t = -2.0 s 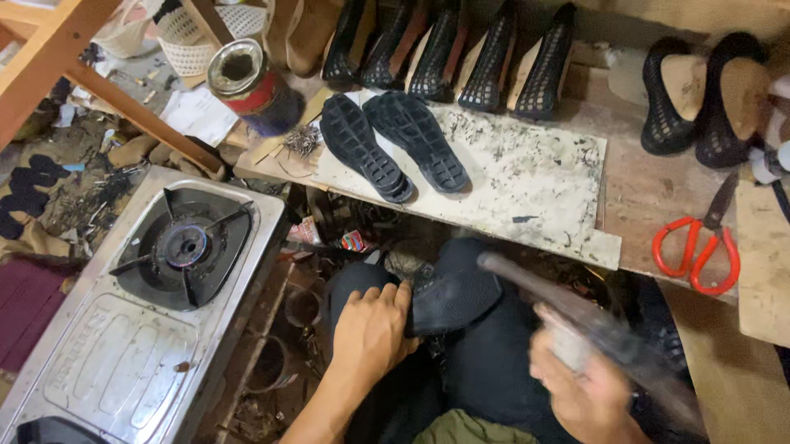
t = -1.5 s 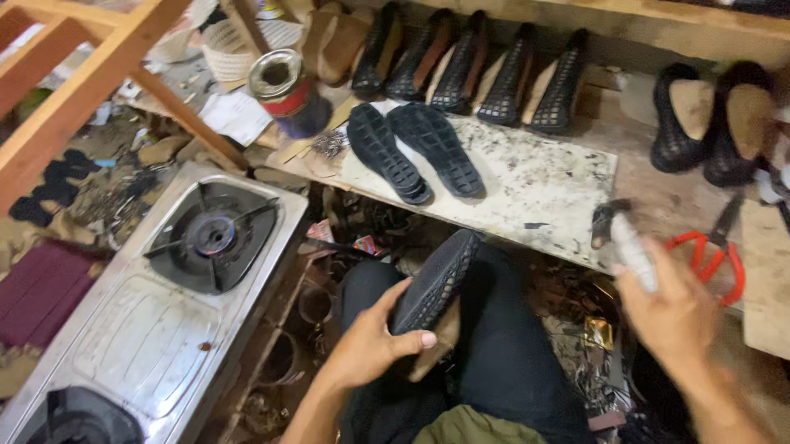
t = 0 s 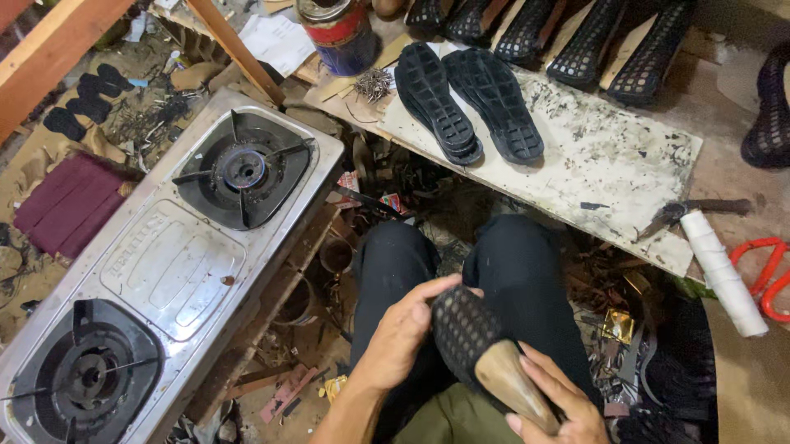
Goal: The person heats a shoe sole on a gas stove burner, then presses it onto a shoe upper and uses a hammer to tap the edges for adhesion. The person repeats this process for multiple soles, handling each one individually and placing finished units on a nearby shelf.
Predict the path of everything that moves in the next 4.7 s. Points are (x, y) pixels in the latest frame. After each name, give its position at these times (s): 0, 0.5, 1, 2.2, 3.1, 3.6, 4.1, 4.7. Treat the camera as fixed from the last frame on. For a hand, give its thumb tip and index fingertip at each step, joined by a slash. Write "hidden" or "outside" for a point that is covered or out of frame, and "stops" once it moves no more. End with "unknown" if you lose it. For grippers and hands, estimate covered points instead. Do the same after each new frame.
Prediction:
black mesh shoe on wooden last: (491, 358) (499, 408) (519, 349) (572, 278) (737, 100) (738, 78) stops
black mesh shoe on wooden last: (647, 54) (647, 54) (647, 54) (647, 54) (647, 54) (647, 54) (666, 91) (438, 273)
left hand: (431, 308)/(458, 291) (463, 359)/(460, 372) (476, 353)/(479, 311) (453, 362)/(458, 315) (438, 311)/(447, 286) (434, 306)/(449, 281) (424, 306)/(430, 286) (401, 271)/(405, 254)
right hand: (515, 420)/(521, 365) (530, 429)/(519, 409) (538, 376)/(518, 341) (591, 306)/(590, 256) (745, 76)/outside (691, 55)/(745, 9) (718, 117)/(707, 84) (483, 305)/(484, 262)

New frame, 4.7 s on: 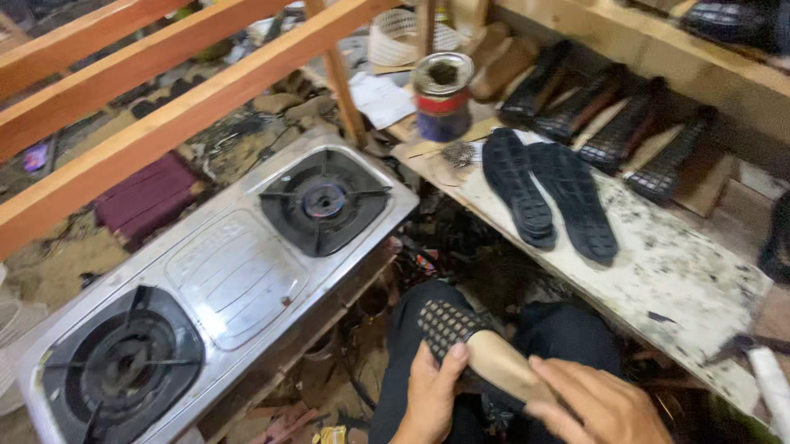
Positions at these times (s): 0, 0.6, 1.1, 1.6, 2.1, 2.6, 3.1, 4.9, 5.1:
black mesh shoe on wooden last: (488, 355) (327, 162) (296, 175) (377, 168) (250, 196) (439, 390) (509, 404) (532, 380) (537, 385)
black rubber sole: (517, 185) (517, 185) (517, 185) (517, 185) (517, 185) (514, 180) (466, 247) (277, 190) (367, 176)
left hand: (456, 345)/(457, 327) (426, 331)/(431, 313) (425, 317)/(428, 302) (438, 325)/(442, 313) (406, 329)/(406, 306) (440, 413)/(458, 374) (519, 413)/(518, 392) (527, 393)/(525, 376) (529, 394)/(526, 379)
right hand: (539, 404)/(545, 358) (343, 165)/(345, 154) (297, 165)/(307, 153) (389, 158)/(391, 151) (297, 192)/(291, 175) (486, 255)/(489, 227) (522, 260)/(501, 243) (284, 193)/(294, 187) (372, 182)/(384, 175)

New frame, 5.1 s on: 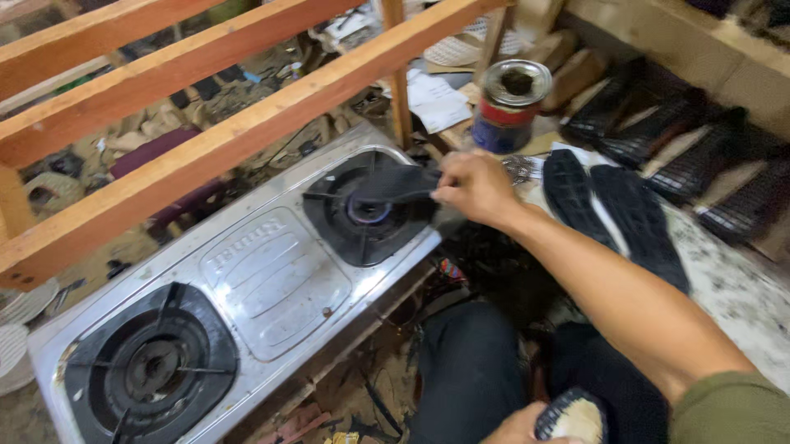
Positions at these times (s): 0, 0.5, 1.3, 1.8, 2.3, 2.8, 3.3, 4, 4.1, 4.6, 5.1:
black mesh shoe on wooden last: (574, 421) (481, 416) outside outside outside outside outside outside outside outside outside
black rubber sole: (413, 185) outside outside outside outside outside outside outside outside outside outside
left hand: (579, 438)/(571, 418) (514, 436)/(512, 423) outside/(538, 439) outside outside outside outside outside outside outside outside
right hand: (431, 197)/(443, 191) outside outside outside outside outside outside outside outside outside outside

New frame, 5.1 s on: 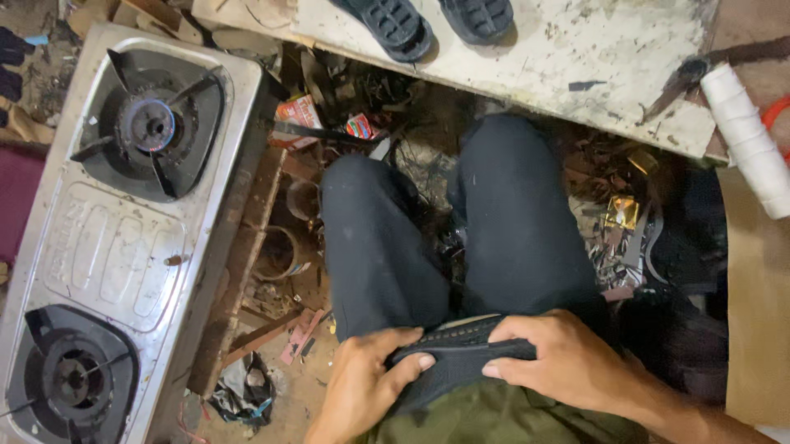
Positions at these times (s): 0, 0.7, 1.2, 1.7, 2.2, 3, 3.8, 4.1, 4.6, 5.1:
black mesh shoe on wooden last: (457, 343) (455, 274) (457, 247) (457, 261) (450, 303) (411, 336) (404, 348) (411, 348) (421, 360) (451, 353)
black rubber sole: (454, 368) (456, 290) (457, 260) (456, 272) (453, 319) (408, 347) (405, 379) (415, 374) (429, 382) (456, 366)
left hand: (426, 357)/(415, 333) (435, 261)/(423, 233) (441, 216)/(427, 206) (446, 231)/(443, 181) (442, 288)/(423, 259) (403, 360)/(392, 327) (392, 387)/(374, 368) (395, 382)/(376, 363) (398, 416)/(383, 384) (458, 385)/(449, 310)
right hand: (491, 368)/(497, 340) (482, 261)/(485, 236) (478, 243)/(487, 219) (479, 255)/(485, 233) (470, 302)/(475, 275) (430, 362)/(443, 332) (426, 366)/(450, 362) (448, 380)/(462, 357) (455, 374)/(469, 333) (479, 367)/(480, 341)

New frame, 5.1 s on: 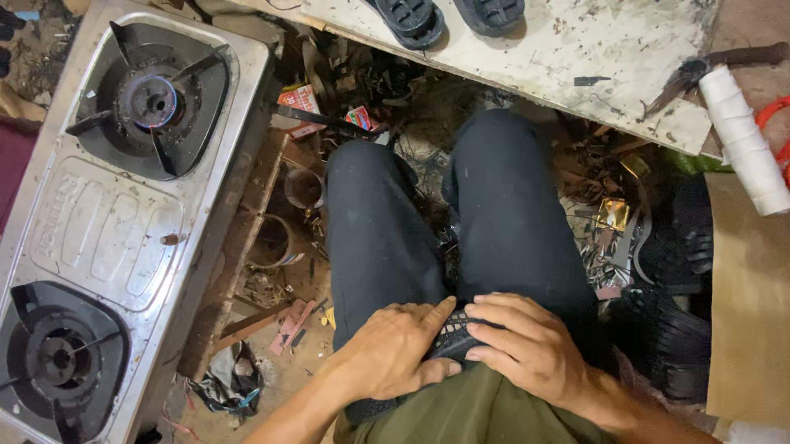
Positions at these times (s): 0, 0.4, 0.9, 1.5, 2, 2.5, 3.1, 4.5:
hammer with white handle: (739, 128) (739, 128) (739, 128) (739, 128) (739, 128) (739, 128) (739, 128) (736, 112)
black mesh shoe on wooden last: (447, 339) (452, 343) (455, 346) (454, 350) (456, 355) (458, 363) (430, 319) (462, 315)
black rubber sole: (452, 353) (454, 358) (460, 362) (459, 365) (459, 372) (462, 380) (423, 322) (485, 307)
left hand: (453, 371)/(445, 298) (455, 377)/(454, 308) (450, 385)/(454, 317) (451, 387)/(457, 318) (447, 391)/(455, 327) (444, 400)/(461, 336) (414, 351)/(405, 248) (415, 212)/(439, 198)
right hand: (474, 354)/(476, 328) (467, 357)/(480, 338) (486, 362)/(492, 331) (487, 361)/(499, 348) (485, 370)/(502, 342) (502, 376)/(505, 353) (514, 329)/(460, 267) (705, 131)/(751, 72)

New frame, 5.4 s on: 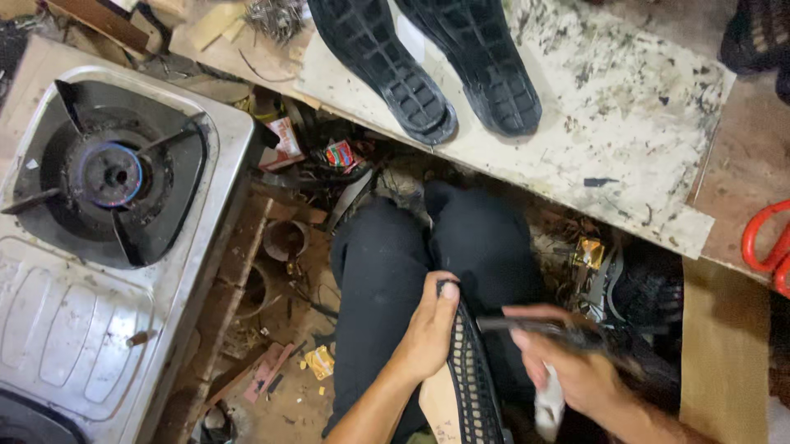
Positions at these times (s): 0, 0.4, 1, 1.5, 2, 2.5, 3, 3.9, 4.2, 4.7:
hammer with white handle: (551, 382) (545, 377) (535, 354) outside outside outside outside (556, 431) (543, 394) (559, 372)
black mesh shoe on wooden last: (459, 376) (463, 369) (463, 372) outside outside outside (445, 354) (447, 338) (452, 340) (456, 350)
black rubber sole: (484, 370) (490, 372) (492, 371) outside (500, 420) (485, 383) (473, 353) (477, 337) (480, 339) (487, 349)
left hand: (452, 286)/(456, 282) (498, 343)/(451, 278) (497, 335)/(465, 273) outside/(512, 421) outside outside (425, 349)/(488, 357) (424, 343)/(488, 350) (427, 346)/(496, 354) (444, 365)/(487, 352)
right hand: (519, 337)/(507, 316) (518, 347)/(505, 331) (514, 310)/(494, 291) outside/(557, 441) outside outside/(567, 402) outside/(540, 437) (517, 421)/(521, 389) (517, 368)/(512, 350) (531, 326)/(514, 320)

